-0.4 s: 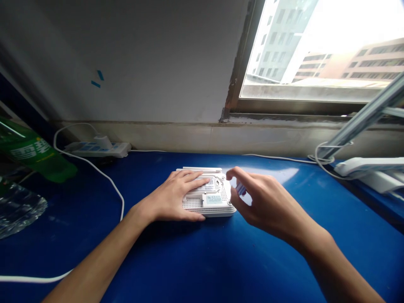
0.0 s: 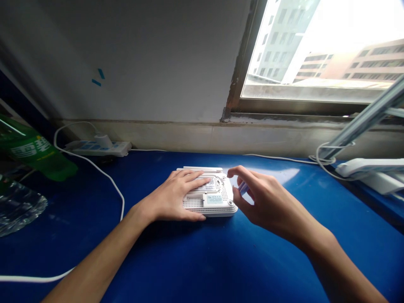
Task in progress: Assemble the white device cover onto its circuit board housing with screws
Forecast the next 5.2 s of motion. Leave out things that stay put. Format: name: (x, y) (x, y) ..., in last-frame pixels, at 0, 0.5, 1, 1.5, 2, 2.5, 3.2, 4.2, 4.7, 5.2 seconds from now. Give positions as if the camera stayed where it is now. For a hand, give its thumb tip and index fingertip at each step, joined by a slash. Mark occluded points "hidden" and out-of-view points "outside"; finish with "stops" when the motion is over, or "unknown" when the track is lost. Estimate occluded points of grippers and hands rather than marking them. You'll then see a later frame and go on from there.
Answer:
right hand: (235, 188)/(226, 180) (233, 190)/(216, 171) (231, 185)/(213, 170) (232, 188)/(218, 168) (231, 190)/(220, 170) (225, 186)/(223, 176) (234, 193)/(220, 170) (228, 190)/(219, 164) (227, 188)/(220, 170) (228, 188)/(220, 173)

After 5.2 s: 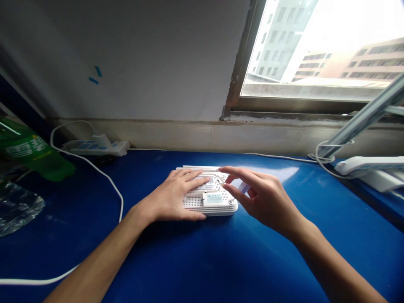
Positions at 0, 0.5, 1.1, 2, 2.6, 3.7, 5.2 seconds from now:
right hand: (228, 186)/(220, 172) (230, 184)/(221, 168) (235, 189)/(220, 160) (235, 190)/(218, 166) (228, 187)/(221, 169) stops

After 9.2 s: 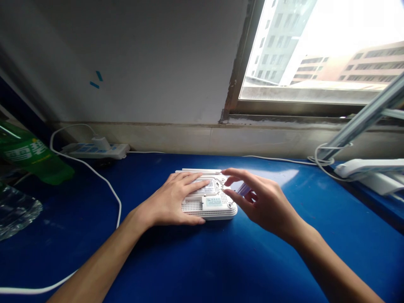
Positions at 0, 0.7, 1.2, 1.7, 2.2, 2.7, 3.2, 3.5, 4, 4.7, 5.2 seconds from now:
right hand: (228, 190)/(222, 175) (235, 195)/(222, 172) (234, 197)/(222, 173) (231, 195)/(221, 173) (229, 192)/(221, 176) (230, 192)/(221, 175) (229, 192)/(220, 172) (233, 196)/(221, 172) (230, 193)/(221, 174) (237, 198)/(222, 172) (232, 196)/(219, 175)

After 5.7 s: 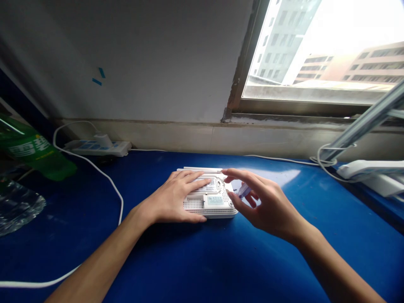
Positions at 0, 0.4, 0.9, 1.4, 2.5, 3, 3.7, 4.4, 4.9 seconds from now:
white plastic router: (205, 194) (204, 194) (204, 195) hidden (203, 193) (202, 197) (202, 197) (192, 192) (192, 185)
screwdriver with clear purple handle: (242, 192) (243, 192) (245, 192) (240, 190) (257, 173) (274, 165) (277, 166) (256, 167) (236, 162)
right hand: (232, 193)/(222, 173) (234, 193)/(223, 174) (231, 192)/(223, 175) (231, 192)/(223, 170) (248, 178)/(257, 145) (265, 166)/(274, 140) (268, 166)/(277, 142) (249, 164)/(261, 149) (229, 162)/(241, 143)

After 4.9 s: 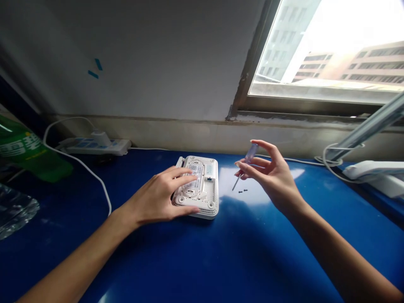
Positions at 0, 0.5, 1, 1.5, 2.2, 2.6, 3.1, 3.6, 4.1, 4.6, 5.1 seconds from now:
screwdriver with clear purple handle: (246, 164) (234, 178) (231, 186) (230, 187) (231, 189) (229, 187) (228, 190) (232, 185) (233, 189) stops
left hand: (197, 210)/(197, 177) (207, 216)/(203, 177) (210, 216)/(204, 177) stops
right hand: (239, 164)/(250, 143) (227, 186)/(240, 156) (218, 190)/(231, 171) (221, 191)/(221, 187) (225, 193)/(210, 183) (218, 188)/(221, 186) (225, 192)/(218, 189) (222, 185)/(215, 177) (227, 191)/(222, 188) (223, 192)/(217, 184) (222, 191)/(218, 188)

